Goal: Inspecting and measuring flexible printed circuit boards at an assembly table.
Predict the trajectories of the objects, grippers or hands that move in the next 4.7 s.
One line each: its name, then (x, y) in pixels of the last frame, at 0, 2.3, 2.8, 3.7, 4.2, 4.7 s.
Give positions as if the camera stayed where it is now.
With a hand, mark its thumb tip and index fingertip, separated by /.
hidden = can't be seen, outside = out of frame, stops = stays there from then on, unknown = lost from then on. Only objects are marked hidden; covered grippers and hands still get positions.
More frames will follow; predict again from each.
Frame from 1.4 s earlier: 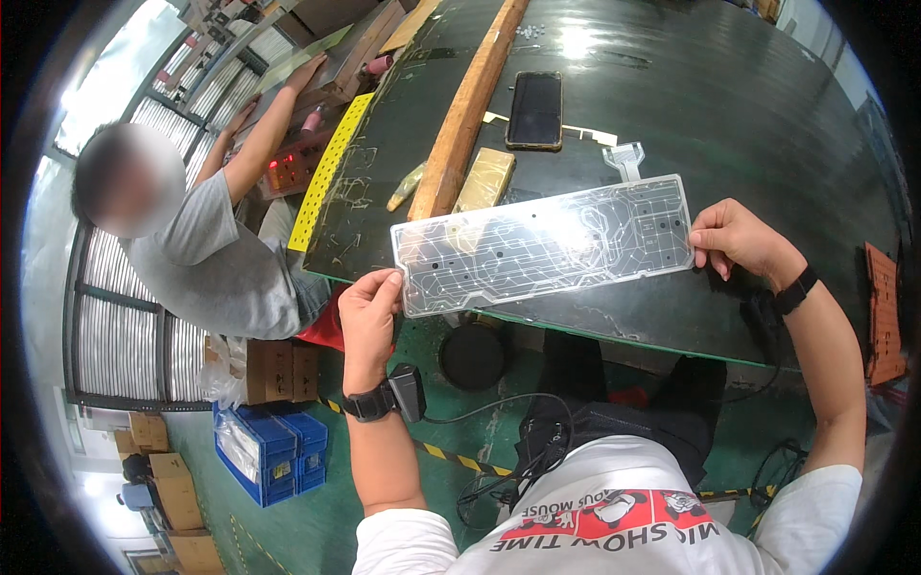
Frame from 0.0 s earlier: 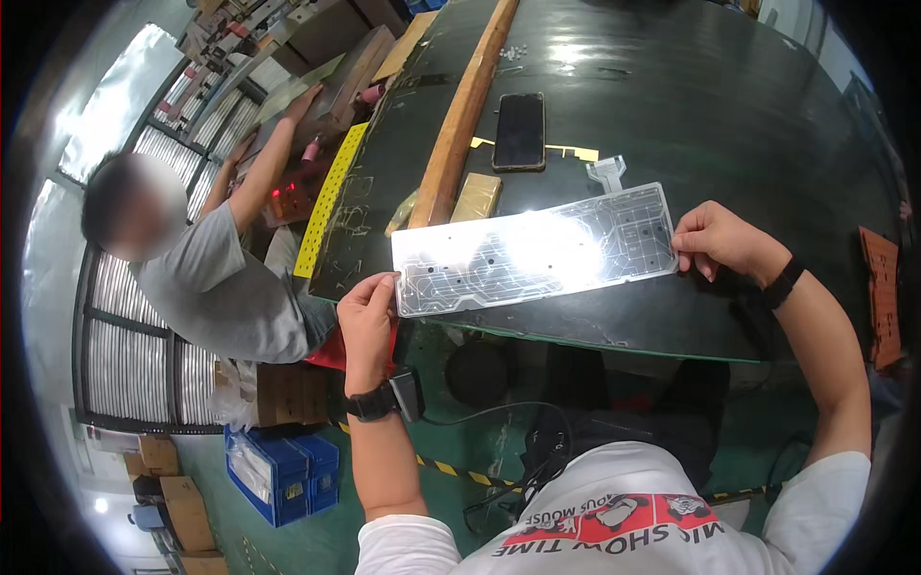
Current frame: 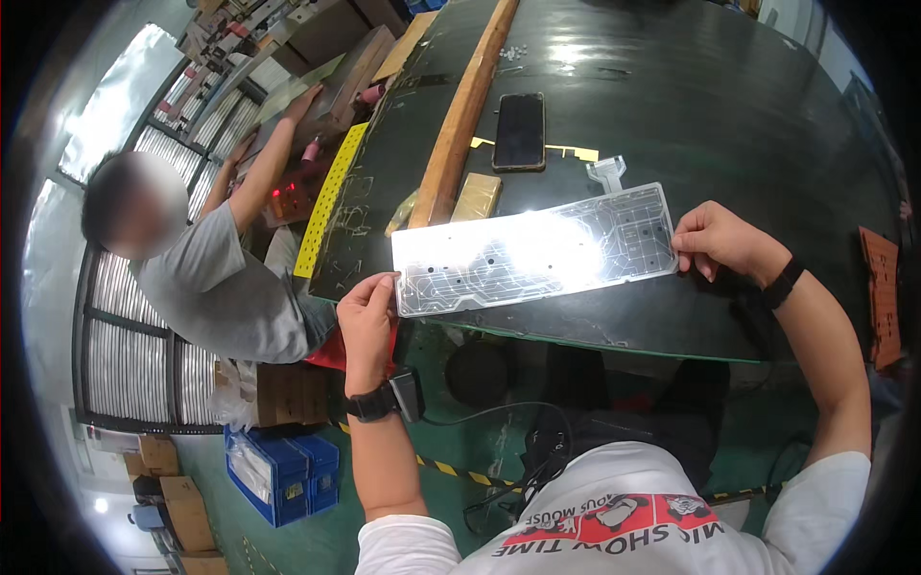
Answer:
left hand: (388, 277)/(398, 274) (289, 252)/(278, 249) (288, 231)/(292, 250) (364, 243)/(359, 255) (359, 239)/(355, 250) (366, 243)/(362, 254)

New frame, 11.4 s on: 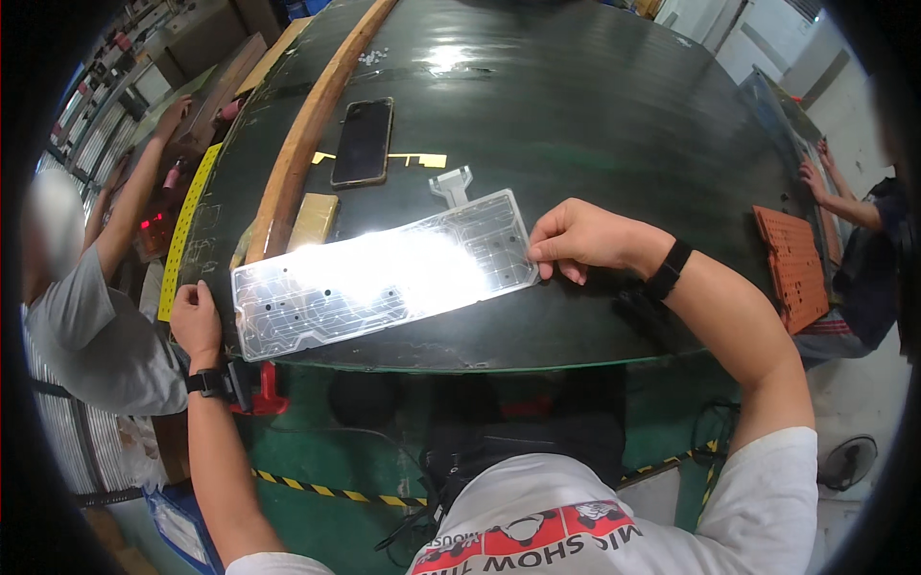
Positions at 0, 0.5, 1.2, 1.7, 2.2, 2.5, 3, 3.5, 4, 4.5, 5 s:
transparent flexible circuit sheet: (384, 277) (382, 281) (384, 279) (390, 289) (377, 282) (379, 280) (373, 281) (350, 279) (301, 274) (292, 271) (289, 271)
left hand: (198, 281)/(198, 294) (195, 282)/(196, 295) (194, 282)/(196, 295) (213, 284)/(212, 290) (206, 289)/(210, 289) (228, 308)/(240, 311) (232, 303)/(242, 306) (205, 287)/(213, 291) (182, 264)/(185, 269) (183, 258)/(188, 260) (147, 285)/(185, 269)
right hand: (535, 254)/(536, 264) (535, 250)/(530, 261) (532, 250)/(531, 263) (544, 250)/(540, 262) (529, 242)/(529, 255) (532, 242)/(533, 255) (530, 244)/(528, 255) (521, 267)/(523, 280) (440, 275)/(444, 287) (415, 284)/(421, 297) (413, 280)/(415, 292)

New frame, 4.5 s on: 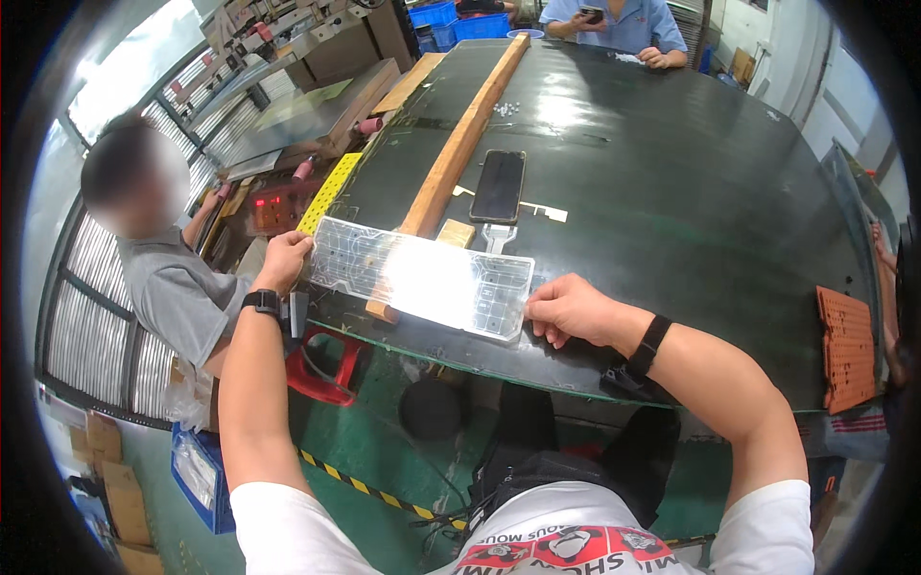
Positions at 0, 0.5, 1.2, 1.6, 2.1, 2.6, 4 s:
left hand: (310, 240)/(313, 243) (268, 252)/(308, 249) stops
right hand: (527, 310)/(529, 322) (526, 307)/(525, 317) (530, 299)/(525, 309) (529, 306)/(528, 316) (525, 313)/(528, 325) (535, 283)/(532, 269) (433, 169)/(407, 149)

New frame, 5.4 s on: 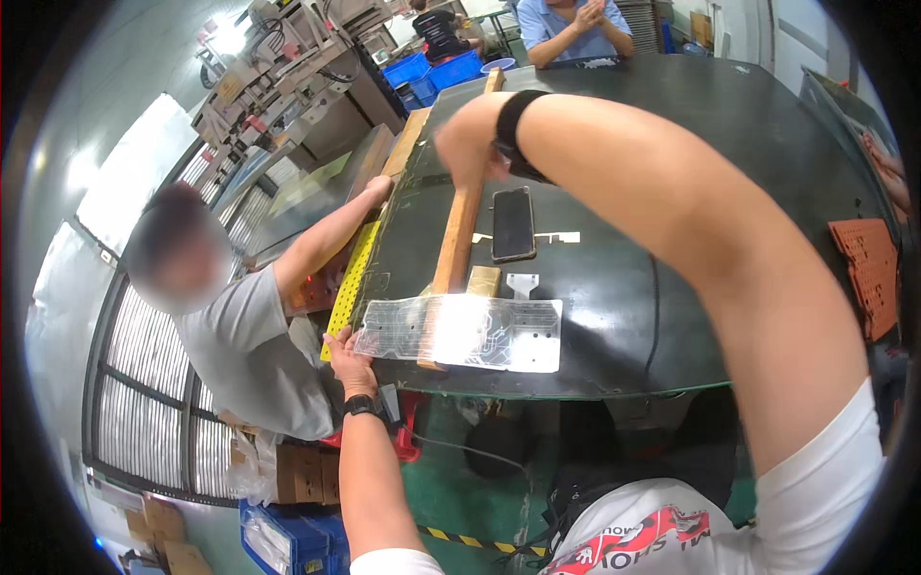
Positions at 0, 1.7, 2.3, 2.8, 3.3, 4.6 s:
left hand: (320, 335)/(347, 326) (320, 334)/(347, 328) (318, 331)/(345, 326) (310, 332)/(339, 325) (311, 333)/(340, 325) (493, 366)/(503, 364)
right hand: (480, 190)/(482, 173) (684, 277)/(689, 253) (677, 279)/(683, 249) (681, 277)/(684, 246) unknown

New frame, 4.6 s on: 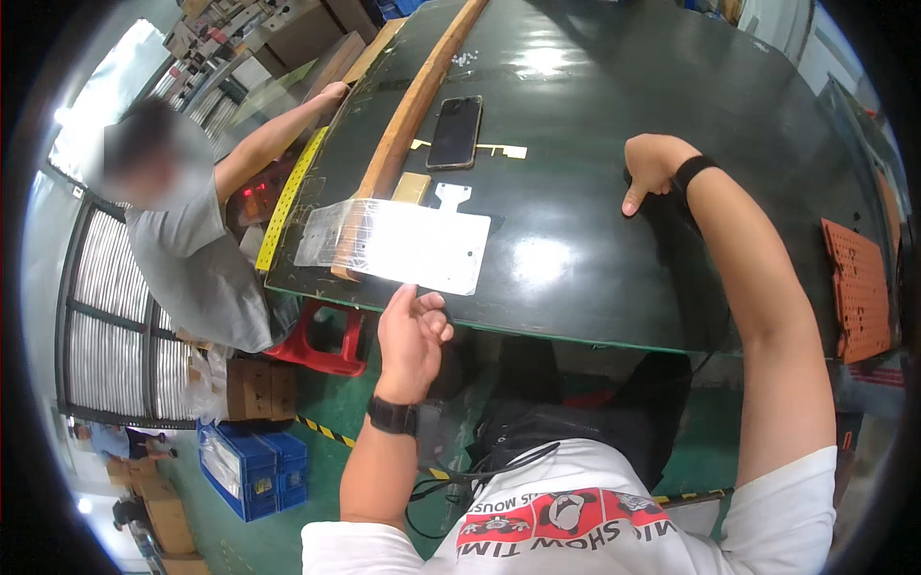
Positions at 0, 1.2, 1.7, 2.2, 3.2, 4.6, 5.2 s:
transparent flexible circuit sheet: (391, 241) (375, 229) (340, 249) (367, 245) stops
left hand: (409, 284)/(421, 283) (422, 263)/(429, 265) (372, 284)/(377, 289) (376, 286)/(379, 307) (403, 310)/(412, 315) (534, 255)/(540, 260) (625, 169)/(629, 178)
right hand: (632, 214)/(659, 189) (627, 214)/(653, 192) (631, 220)/(655, 196) (594, 208)/(615, 183) (632, 217)/(655, 197) (645, 178)/(656, 193) (654, 163)/(659, 185)

